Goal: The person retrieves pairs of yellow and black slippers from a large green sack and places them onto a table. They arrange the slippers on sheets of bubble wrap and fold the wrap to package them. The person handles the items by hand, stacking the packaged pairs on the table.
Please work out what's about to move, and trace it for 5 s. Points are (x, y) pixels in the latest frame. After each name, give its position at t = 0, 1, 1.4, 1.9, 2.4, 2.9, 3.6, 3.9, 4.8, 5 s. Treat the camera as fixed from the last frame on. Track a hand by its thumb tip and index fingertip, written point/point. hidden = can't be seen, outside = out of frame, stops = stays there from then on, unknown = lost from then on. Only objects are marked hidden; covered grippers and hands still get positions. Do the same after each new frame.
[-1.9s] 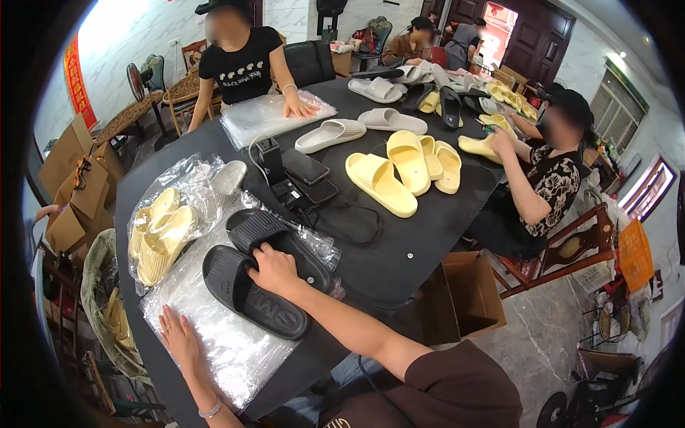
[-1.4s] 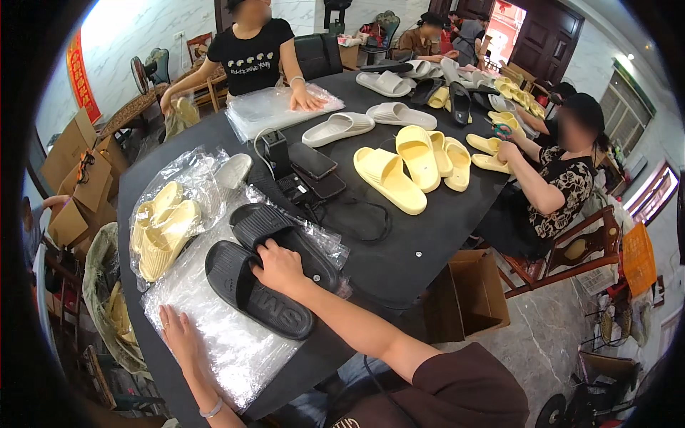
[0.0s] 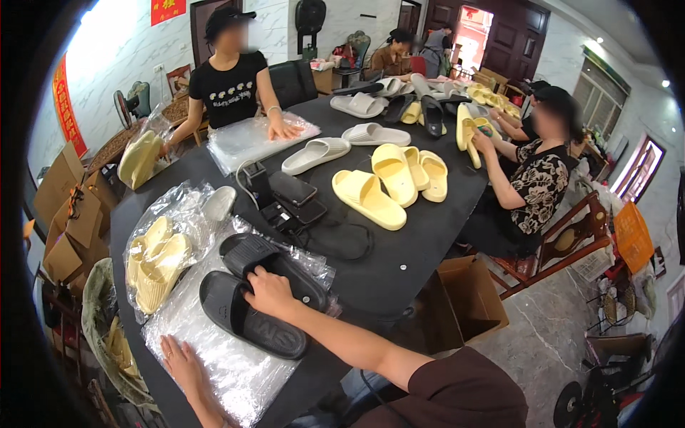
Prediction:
pair of black slippers: (263, 294) (266, 295) (259, 252) (367, 149) (345, 169) stops
large green woven sack: (110, 332) (110, 332) (110, 332) (110, 332) (110, 332) (110, 332) (110, 332) (121, 349) (138, 358) (148, 372)
left hand: (183, 346)/(168, 337) (185, 346)/(171, 338) (185, 343)/(169, 335) (188, 342)/(172, 335) (189, 339)/(170, 332) (147, 359)/(144, 353) outside (144, 393)/(141, 392) (204, 420)/(203, 422) outside
right hand: (247, 294)/(252, 279) (248, 291)/(254, 279) (268, 265)/(271, 245) (344, 128)/(348, 112) (213, 318)/(207, 314) (221, 293)/(222, 277) (226, 284)/(223, 266) (233, 287)/(228, 271) (234, 294)/(227, 278) (233, 294)/(226, 278)

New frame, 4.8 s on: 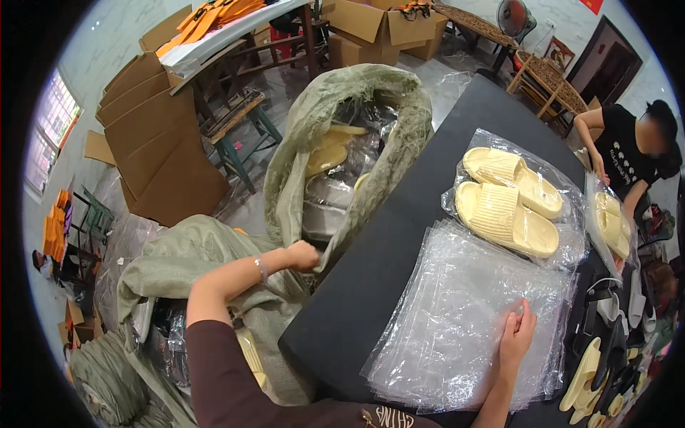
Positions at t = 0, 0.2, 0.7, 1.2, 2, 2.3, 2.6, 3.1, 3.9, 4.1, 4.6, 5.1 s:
large green woven sack: (345, 166) (334, 182) (340, 173) (347, 167) (342, 162) (341, 171) (335, 177) (337, 174) (331, 182) (334, 176) (336, 179) (341, 174)
bunch of bagged yellow and black slippers: (342, 141) (342, 141) (342, 141) (342, 141) (342, 141) (342, 141) (342, 141) (342, 141) (342, 141) (342, 141) (342, 141) (327, 163)
left hand: (310, 267)/(306, 265) (301, 293)/(297, 289) (332, 261)/(328, 269) (352, 164)/(360, 175) (375, 223)/(381, 217) (344, 282)/(359, 275) (333, 309)/(347, 303) (329, 313)/(341, 305) (323, 314)/(330, 308) (326, 310)/(331, 306) (352, 152)/(314, 156) (341, 154)/(322, 170)
right hand: (514, 317)/(525, 301) (513, 315)/(524, 300) (513, 316)/(525, 301) (513, 319)/(525, 304) (517, 274)/(518, 256) (413, 168)/(414, 157) (361, 190)/(387, 163) (364, 166)/(372, 175) (367, 164)/(373, 167) (393, 139)/(400, 141) (423, 145)/(418, 138) (414, 144)/(410, 140)

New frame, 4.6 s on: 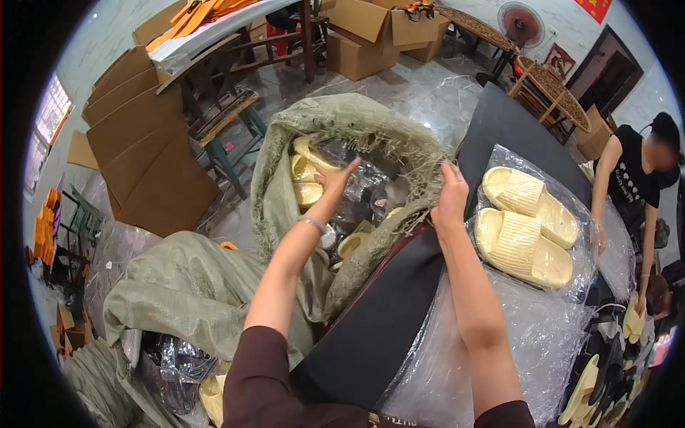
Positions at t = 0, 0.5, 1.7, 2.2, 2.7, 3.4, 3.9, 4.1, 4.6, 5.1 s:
large green woven sack: (345, 198) (350, 194) (354, 197) (353, 216) (363, 194) (350, 196) (346, 202) (344, 198) (365, 183) (361, 198)
bunch of bagged yellow and black slippers: (330, 171) (334, 171) (338, 181) (328, 129) (551, 67) (557, 187) (554, 182) stops
bunch of bagged black slippers: hidden hidden hidden hidden (343, 196) (343, 196) (343, 196) (343, 196) (357, 193) (352, 186)
left hand: (359, 163)/(316, 164) (345, 163)/(322, 179) (308, 164)/(304, 173) (267, 45)/(265, 56) unknown

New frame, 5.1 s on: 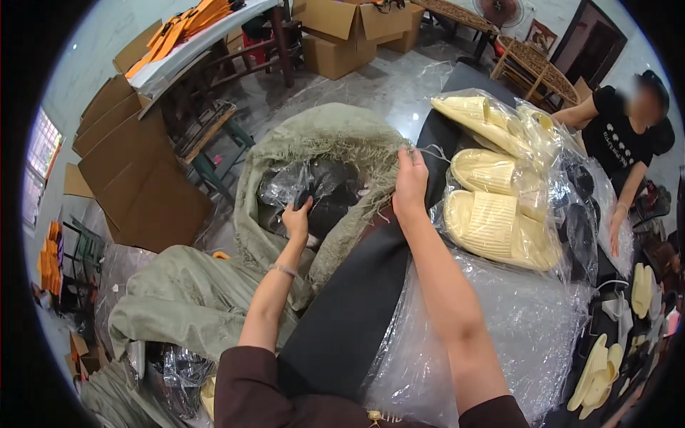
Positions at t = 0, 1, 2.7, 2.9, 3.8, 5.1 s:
large green woven sack: (319, 198) (313, 183) (320, 201) (314, 204) (316, 214) (294, 188)
bunch of bagged black slippers: (312, 187) (593, 74) (550, 148) stops
left hand: (309, 198)/(299, 197) (581, 84)/(599, 89) (299, 174)/(294, 154) (301, 158)/(300, 147) (236, 130)/(232, 121) (298, 211)/(301, 212)
right hand: (401, 148)/(397, 142) (392, 150)/(388, 144) (419, 147)/(406, 144) (414, 153)/(406, 153) (373, 170)/(371, 150) (353, 166)/(344, 165)

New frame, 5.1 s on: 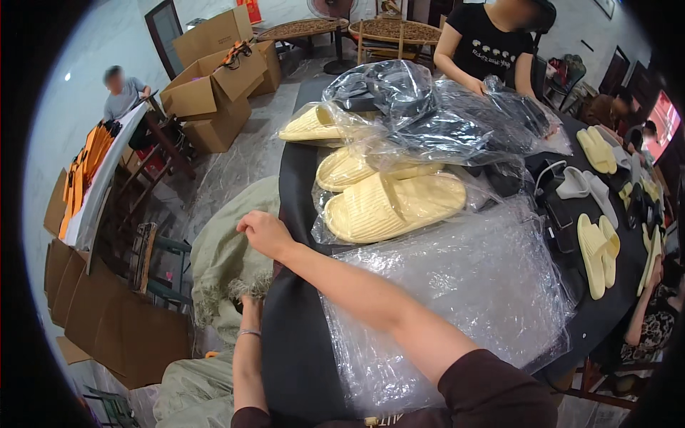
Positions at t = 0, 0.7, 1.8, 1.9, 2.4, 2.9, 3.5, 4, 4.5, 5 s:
large green woven sack: (233, 262) (237, 273) (230, 283) stops
pair of light grey slippers: hidden (195, 356) (465, 327) (456, 320) (471, 329) (465, 321) (465, 321) (455, 329) (448, 317) (431, 325)
clear plastic slipper bag: hidden (198, 367) (491, 349) (484, 341) (513, 358) (514, 346) (517, 355) (488, 373) (493, 355) (497, 385)
left hand: (249, 279)/(253, 278) (165, 367)/(171, 364) outside (381, 426)/(364, 415) (330, 378)/(332, 381) (313, 390)/(325, 389) (336, 395)/(341, 399) (366, 421)/(363, 421) (387, 382)/(364, 381) (367, 380)/(347, 366)
right hand: (249, 225)/(243, 228) (244, 229)/(223, 234) (561, 305)/(557, 297) (557, 306)/(550, 301) (548, 318)/(534, 318) (555, 324)/(537, 324) (571, 363)/(555, 354) (570, 344)/(563, 344) (554, 309)/(556, 288) (535, 328)/(538, 314)

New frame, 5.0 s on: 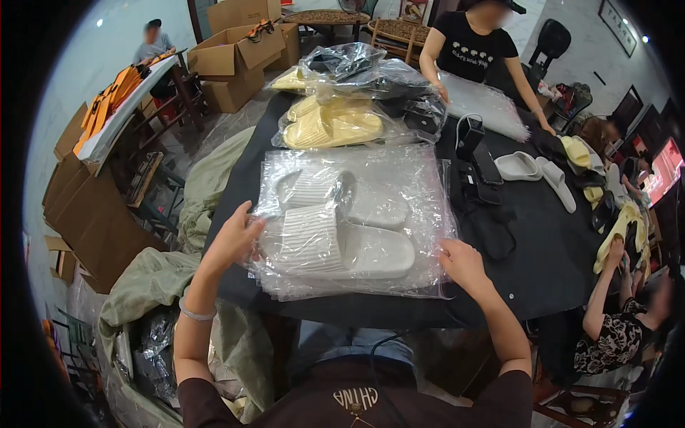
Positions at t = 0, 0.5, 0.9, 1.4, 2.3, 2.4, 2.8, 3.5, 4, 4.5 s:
pair of light grey slippers: (340, 225) (336, 225) (344, 199) (362, 215) (351, 213) (365, 214) (527, 177) (292, 237) (399, 219) (398, 223)
clear plastic slipper bag: (351, 230) (346, 229) (351, 204) (363, 222) (352, 222) (353, 222) (338, 221) stops
left hand: (266, 219)/(260, 216) (265, 234)/(258, 255) (257, 220)/(260, 233) (318, 224)/(306, 194) (297, 215)/(285, 200) (299, 216)/(284, 201) (306, 220)/(282, 201) (294, 220)/(292, 200) (296, 198)/(288, 179) (288, 281)/(276, 284)
right hand: (441, 255)/(446, 244) (429, 248)/(430, 242) (453, 185)/(451, 169) (432, 205)/(440, 203) (355, 217)/(350, 205) (371, 216)/(366, 206) (519, 175)/(524, 171) (297, 218)/(297, 210) (407, 207)/(411, 204) (393, 213)/(410, 206)

